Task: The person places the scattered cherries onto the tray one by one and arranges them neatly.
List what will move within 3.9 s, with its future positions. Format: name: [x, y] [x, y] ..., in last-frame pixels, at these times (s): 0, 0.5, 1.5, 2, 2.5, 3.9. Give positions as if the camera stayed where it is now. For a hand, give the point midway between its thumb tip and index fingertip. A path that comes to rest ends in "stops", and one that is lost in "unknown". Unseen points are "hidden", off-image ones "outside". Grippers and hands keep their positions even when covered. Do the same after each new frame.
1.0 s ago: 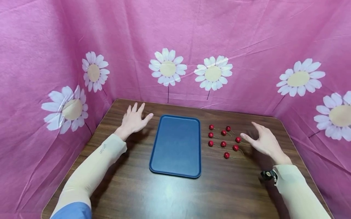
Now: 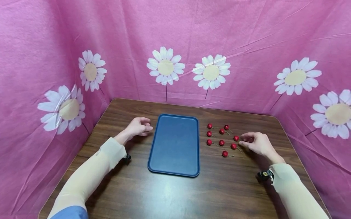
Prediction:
red cherry with stem: [236, 138] [236, 139] [234, 133] [224, 125] [208, 118] [166, 122]
left hand: [154, 125] [157, 132] stops
right hand: [246, 141] [244, 142] [243, 136] [232, 128] [215, 121] [171, 123]

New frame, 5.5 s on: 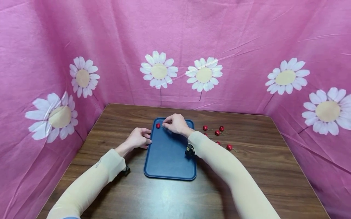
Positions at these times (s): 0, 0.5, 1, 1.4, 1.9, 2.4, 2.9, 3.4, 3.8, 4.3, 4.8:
red cherry with stem: [229, 147] [229, 147] [229, 147] [229, 147] [229, 147] [230, 147] [229, 147] [227, 143] [215, 135] [201, 124] [181, 122]
right hand: [165, 125] [178, 123] [200, 125] [225, 128] [241, 147] [239, 151] [239, 150] [237, 147] [224, 137] [209, 126] [189, 124]

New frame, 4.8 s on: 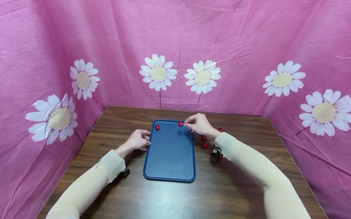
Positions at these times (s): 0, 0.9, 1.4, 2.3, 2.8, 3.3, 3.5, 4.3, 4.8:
red cherry with stem: [180, 124] [171, 128] stops
right hand: [188, 126] [177, 130] [175, 130] [180, 128] [198, 125] [213, 128] [218, 131] [225, 136] [224, 136]

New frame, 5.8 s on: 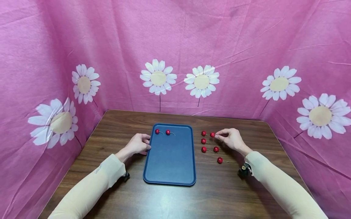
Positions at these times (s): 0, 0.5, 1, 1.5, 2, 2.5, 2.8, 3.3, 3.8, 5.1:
red cherry with stem: [212, 134] [206, 131] [193, 130] [185, 130] [181, 132] stops
right hand: [220, 137] [213, 134] [200, 132] [191, 132] [188, 134] [187, 135] [186, 135] [188, 131] [198, 126] [225, 132]

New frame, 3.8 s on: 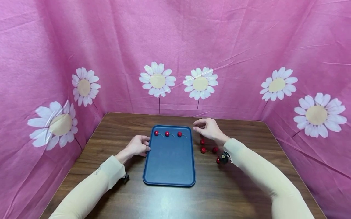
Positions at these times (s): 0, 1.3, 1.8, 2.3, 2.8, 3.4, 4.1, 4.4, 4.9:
red cherry with stem: [219, 134] [219, 134] [219, 134] [219, 134] [218, 134] [217, 135] [217, 130] [214, 130] [201, 130]
right hand: [197, 127] [224, 133] [226, 137] [226, 138] [226, 138] [224, 137] [224, 133] [222, 132] [210, 132]

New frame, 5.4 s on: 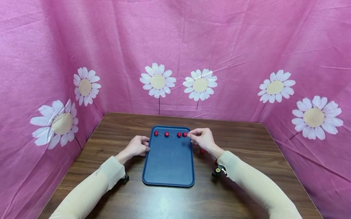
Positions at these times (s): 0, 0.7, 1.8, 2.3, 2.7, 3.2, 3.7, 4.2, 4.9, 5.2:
red cherry with stem: [185, 134] [162, 140] [156, 143] stops
right hand: [192, 136] [168, 140] [160, 145] [161, 145] [161, 146] [164, 141] [182, 135] [213, 138] [221, 154] [222, 154]

